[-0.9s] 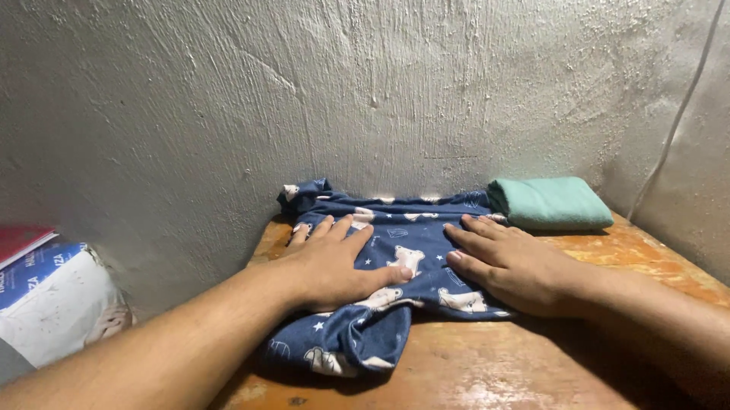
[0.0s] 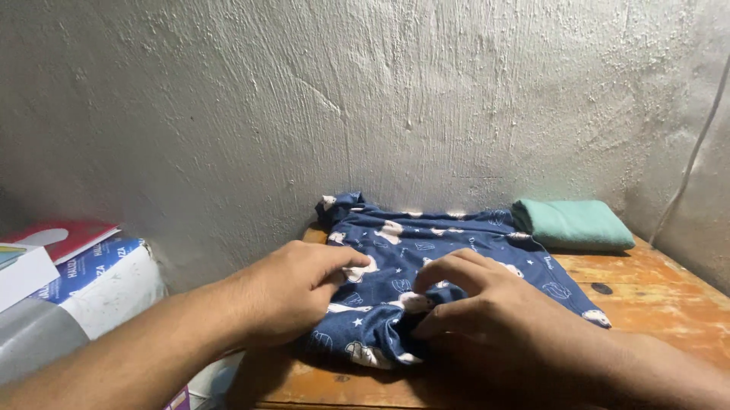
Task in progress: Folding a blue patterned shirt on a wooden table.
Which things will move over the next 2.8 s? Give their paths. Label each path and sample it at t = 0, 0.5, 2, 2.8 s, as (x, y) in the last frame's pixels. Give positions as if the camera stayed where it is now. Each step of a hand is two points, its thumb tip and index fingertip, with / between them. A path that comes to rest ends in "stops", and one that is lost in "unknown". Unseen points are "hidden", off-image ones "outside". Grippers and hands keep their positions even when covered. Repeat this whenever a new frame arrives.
blue bear-patterned shirt: (428, 273) (408, 274) (426, 273) (438, 292)
left hand: (347, 282)/(371, 261) (362, 247)/(369, 261) (359, 271)/(348, 276) (346, 269)/(338, 267)
right hand: (433, 347)/(416, 335) (436, 299)/(423, 295) (503, 301)/(499, 272) (517, 318)/(511, 290)

